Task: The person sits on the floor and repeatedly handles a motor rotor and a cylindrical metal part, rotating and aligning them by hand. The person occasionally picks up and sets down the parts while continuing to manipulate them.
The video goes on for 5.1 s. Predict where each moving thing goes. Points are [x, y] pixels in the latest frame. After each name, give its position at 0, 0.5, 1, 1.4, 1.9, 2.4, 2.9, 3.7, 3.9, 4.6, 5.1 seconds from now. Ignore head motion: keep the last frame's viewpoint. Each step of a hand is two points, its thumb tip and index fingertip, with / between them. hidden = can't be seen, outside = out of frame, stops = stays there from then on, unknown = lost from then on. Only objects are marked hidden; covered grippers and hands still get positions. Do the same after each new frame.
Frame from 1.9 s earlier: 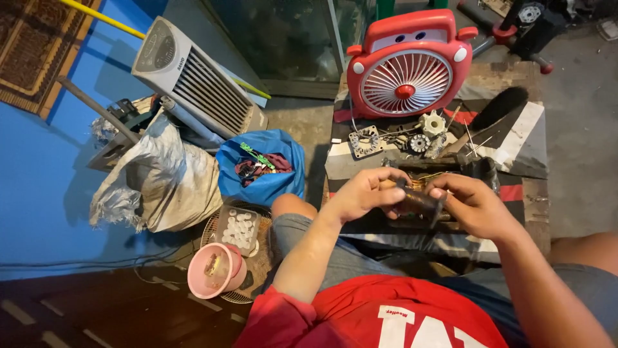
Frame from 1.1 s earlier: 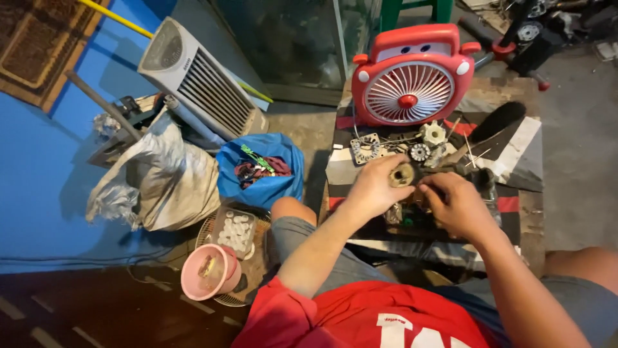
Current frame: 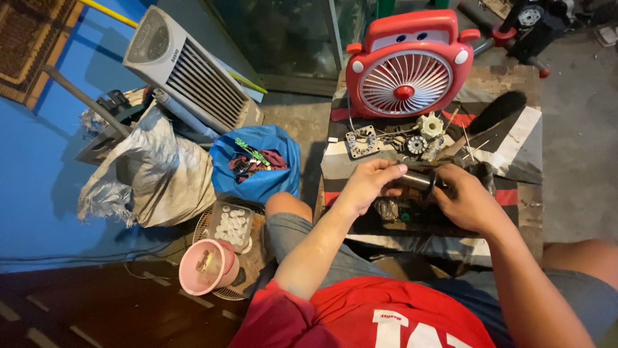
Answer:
dark spool of copper wire: [415, 181] [404, 200] [408, 185] [397, 188] [392, 191] [401, 193] [428, 200] [395, 202] [398, 200] [409, 168] [413, 166]
left hand: [405, 168]/[400, 172] [399, 196]/[388, 183] [399, 175]/[392, 167] [392, 178]/[386, 171] [389, 182]/[384, 174] [397, 188]/[389, 176] [415, 191]/[415, 184] [374, 188]/[385, 184] [375, 190]/[387, 187] [386, 166]/[398, 164] [394, 170]/[397, 166]
right hand: [434, 189]/[428, 182] [426, 187]/[428, 183] [432, 193]/[429, 177] [434, 204]/[433, 182] [423, 199]/[424, 184] [429, 188]/[428, 183] [457, 208]/[459, 205] [423, 188]/[423, 183] [432, 196]/[431, 184] [442, 195]/[443, 194] [438, 182]/[440, 181]

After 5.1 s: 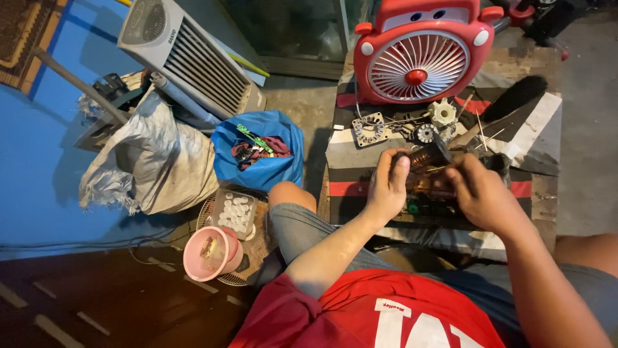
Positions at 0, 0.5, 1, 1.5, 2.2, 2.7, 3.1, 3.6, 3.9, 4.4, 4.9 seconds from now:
dark spool of copper wire: [425, 157] [412, 164] [407, 174] [388, 159] [385, 158] [393, 161] [394, 161] [366, 142] [346, 130] [363, 136] [380, 126]
left hand: [404, 161]/[407, 156] [384, 163]/[402, 161] [372, 167]/[396, 158] [357, 160]/[378, 152] [352, 156]/[378, 148] [362, 158]/[384, 151] [362, 160]/[384, 152] [335, 148]/[379, 146] [322, 140]/[360, 135] [335, 143]/[368, 137] [369, 141]/[360, 128]
right hand: [451, 174]/[452, 172] [449, 209]/[446, 195] [449, 185]/[440, 176] [473, 173]/[475, 170] [438, 192]/[440, 192] [458, 192]/[455, 183] [444, 186]/[445, 179] [481, 203]/[477, 209] [473, 198]/[466, 205] [560, 183]/[556, 180] [473, 246]/[484, 254]

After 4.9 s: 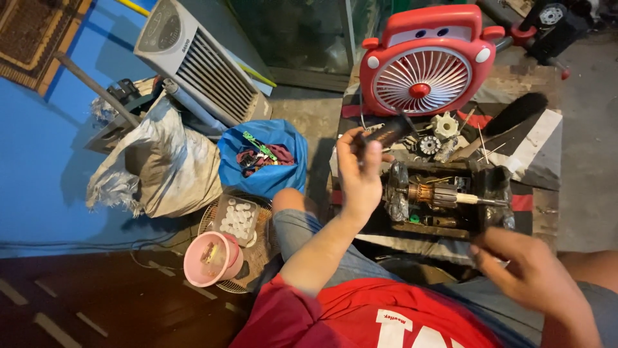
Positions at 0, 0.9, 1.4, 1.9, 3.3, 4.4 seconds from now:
dark spool of copper wire: [386, 133] [420, 158] [439, 198] [434, 211] [412, 158] [378, 131]
left hand: [375, 147]/[366, 135] [408, 177]/[396, 151] [418, 211]/[419, 178] [409, 215]/[424, 191] [379, 154]/[401, 151] [383, 150]/[360, 134]
right hand: [476, 254]/[488, 263] [458, 234]/[479, 250] [454, 214]/[450, 218] [451, 206]/[447, 210] [439, 203]/[440, 205] [471, 195]/[473, 198]

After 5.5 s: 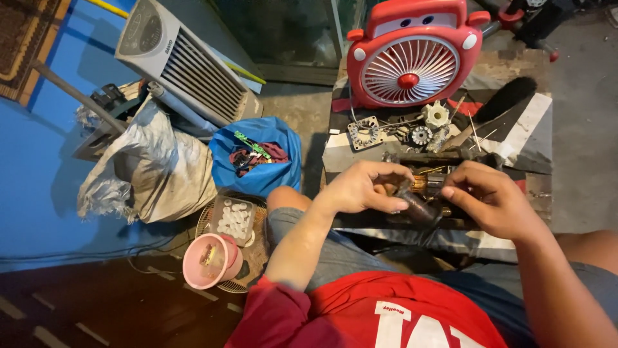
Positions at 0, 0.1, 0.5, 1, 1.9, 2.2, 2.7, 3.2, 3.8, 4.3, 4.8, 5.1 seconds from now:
dark spool of copper wire: [415, 206] [419, 196] [407, 170] [426, 165] [400, 178] [426, 173] [414, 167] [418, 199] [421, 164] [416, 164] [418, 166] [421, 168]
left hand: [403, 205]/[411, 184] [397, 195]/[412, 176] [414, 189]/[406, 154] [406, 168]/[406, 162] [409, 193]/[404, 167] [405, 177]/[409, 162] [428, 178]/[416, 151] [414, 185]/[408, 173] [405, 154]/[405, 159] [402, 155]/[400, 159] [404, 162]/[401, 162] [403, 160]/[404, 164]
right hand: [445, 190]/[445, 193] [447, 191]/[440, 193] [434, 193]/[430, 188] [440, 182]/[437, 182] [442, 181]/[433, 181] [439, 189]/[432, 191] [433, 192]/[424, 183] [436, 189]/[428, 185] [425, 190]/[429, 172] [431, 175]/[432, 178] [434, 175]/[435, 173] [447, 174]/[446, 175]

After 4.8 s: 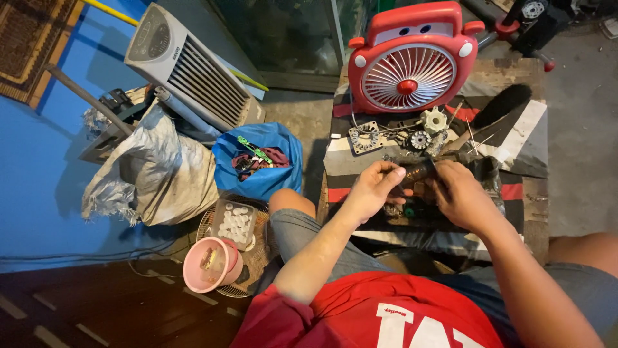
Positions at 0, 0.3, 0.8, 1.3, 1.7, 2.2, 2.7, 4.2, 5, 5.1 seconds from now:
dark spool of copper wire: [416, 173] [419, 175] [424, 178] [410, 162] [424, 171] [425, 171] [407, 163] [372, 146] [348, 140] [355, 147]
left hand: [402, 169]/[400, 169] [401, 168]/[403, 171] [398, 170]/[409, 172] [385, 157]/[398, 154] [399, 168]/[409, 166] [399, 169]/[411, 166] [373, 160]/[393, 154] [340, 150]/[373, 147] [316, 146]/[348, 138] [323, 149]/[355, 151]
right hand: [432, 183]/[433, 181] [445, 181]/[443, 183] [431, 198]/[427, 191] [427, 185]/[428, 183] [448, 187]/[439, 176] [438, 187]/[423, 180] [447, 204]/[440, 197] [435, 182]/[433, 180] [438, 203]/[426, 200] [445, 190]/[435, 176]

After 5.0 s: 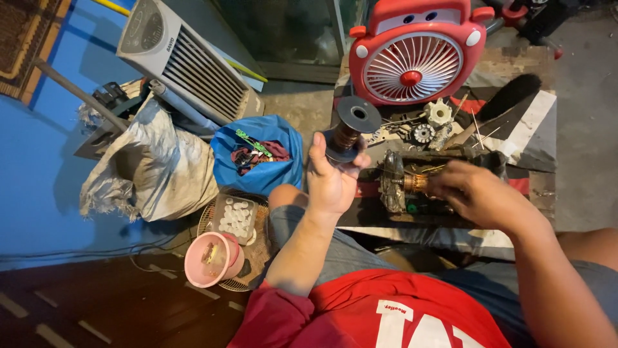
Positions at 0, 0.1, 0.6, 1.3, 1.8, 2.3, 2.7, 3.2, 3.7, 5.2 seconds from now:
dark spool of copper wire: [350, 129] [357, 136] [402, 173] [363, 148] [348, 138] [306, 120] [346, 134] [356, 129] stops
left hand: [317, 136]/[350, 126] [324, 138]/[357, 140] [381, 158]/[396, 174] [330, 142]/[376, 139] [317, 139]/[360, 130] [282, 135]/[319, 115] [319, 142]/[338, 135] [332, 136]/[353, 131] [332, 137]/[350, 139] [330, 138]/[346, 138]
right hand: [442, 193]/[430, 190] [449, 179]/[439, 166] [445, 160]/[454, 178] [428, 180]/[428, 175] [459, 179]/[457, 183] [435, 197]/[430, 191] [447, 155]/[442, 154] [460, 181]/[458, 181] [427, 197]/[427, 196] [439, 201]/[445, 201]

